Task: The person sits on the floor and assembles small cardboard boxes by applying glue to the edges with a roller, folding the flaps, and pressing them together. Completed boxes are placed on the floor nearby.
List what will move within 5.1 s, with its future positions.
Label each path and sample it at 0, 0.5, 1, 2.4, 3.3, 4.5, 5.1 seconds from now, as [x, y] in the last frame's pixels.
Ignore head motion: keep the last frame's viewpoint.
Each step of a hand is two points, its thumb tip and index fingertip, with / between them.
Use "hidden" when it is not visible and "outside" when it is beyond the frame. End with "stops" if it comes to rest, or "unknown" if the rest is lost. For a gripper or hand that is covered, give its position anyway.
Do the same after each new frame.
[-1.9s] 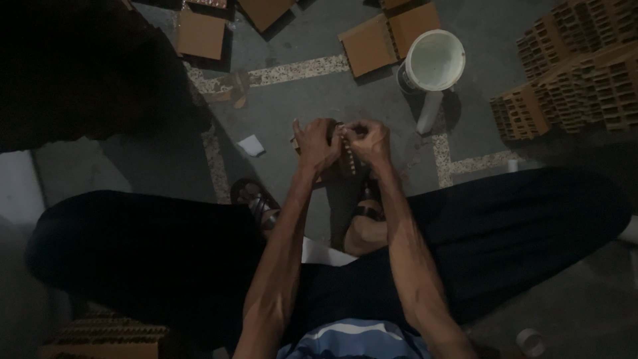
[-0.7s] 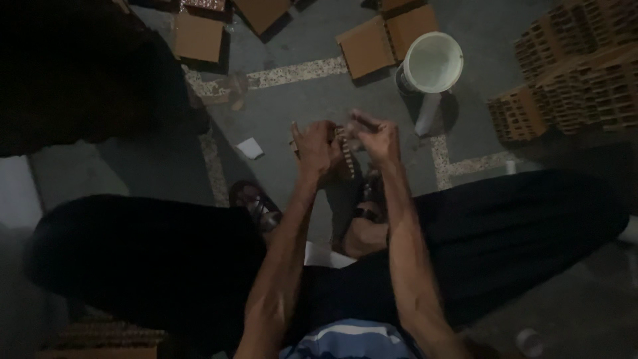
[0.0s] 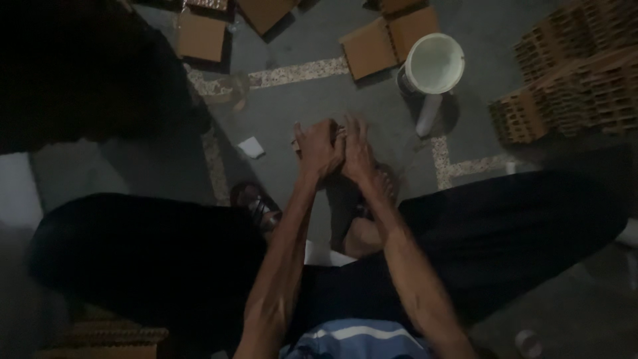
brown honeycomb cardboard corner box: [331, 158] [331, 154] [319, 158] [315, 161] [318, 152] [329, 187] [331, 189]
left hand: [339, 136]/[333, 129] [342, 145]/[331, 125] [298, 143]/[283, 141] [278, 144]/[289, 153] [342, 168]/[318, 140] [324, 162]/[307, 163] [327, 166]/[304, 168]
right hand: [339, 155]/[348, 118] [342, 147]/[342, 116] [327, 164]/[340, 128] [323, 163]/[336, 133] [326, 146]/[347, 134] [449, 145]/[355, 78] [424, 128]/[333, 88]

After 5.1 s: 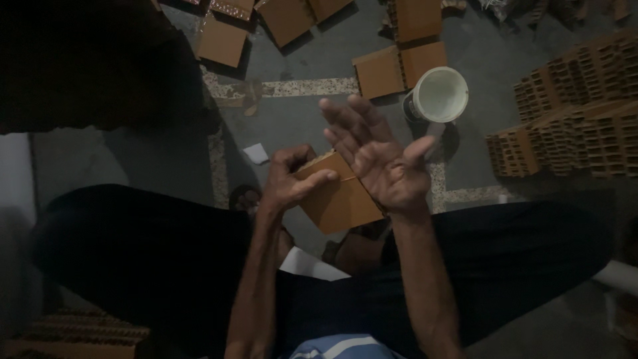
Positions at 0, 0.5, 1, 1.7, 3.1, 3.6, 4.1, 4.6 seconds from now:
brown honeycomb cardboard corner box: [339, 193] [335, 191] [326, 192] [342, 165] [332, 156] [330, 168] stops
left hand: [334, 174]/[312, 175] [309, 139]/[306, 168] [302, 134]/[311, 155] [284, 145]/[279, 114] [304, 148]/[304, 134] [314, 150]/[314, 137] [319, 150]/[318, 138] [318, 154]/[318, 142]
right hand: [433, 142]/[353, 99] [424, 136]/[349, 100] [433, 148]/[357, 101] [346, 200]/[365, 153] [341, 195]/[413, 116] [450, 192]/[440, 90] [449, 195]/[441, 97] [442, 179]/[422, 90]

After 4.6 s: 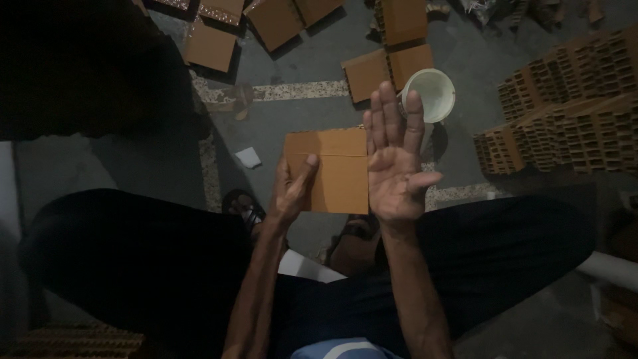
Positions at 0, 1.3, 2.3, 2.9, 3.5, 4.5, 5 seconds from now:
brown honeycomb cardboard corner box: [329, 171] [332, 170] [331, 167] [342, 179] [350, 181] [343, 168] [343, 175]
left hand: [313, 156]/[312, 144] [315, 154]/[317, 140] [311, 155]/[321, 148] [326, 161]/[327, 147] [336, 164]/[335, 149] [300, 155]/[324, 146] [309, 162]/[323, 149]
right hand: [438, 178]/[415, 92] [440, 182]/[421, 97] [436, 198]/[423, 112] [469, 165]/[446, 89] [471, 161]/[465, 80] [402, 127]/[431, 86] [407, 151]/[411, 94]

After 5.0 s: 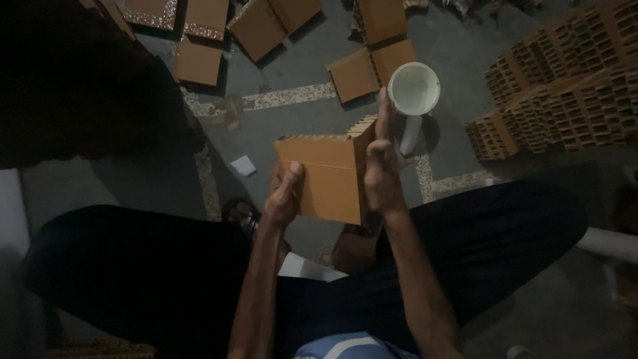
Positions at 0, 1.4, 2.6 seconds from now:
brown honeycomb cardboard corner box: [329, 175] [320, 147] [317, 151]
left hand: [296, 166]/[309, 151] [277, 153]/[293, 143] [283, 157]/[299, 150]
right hand: [385, 145]/[386, 89] [375, 153]/[391, 105] [310, 188]/[348, 123]

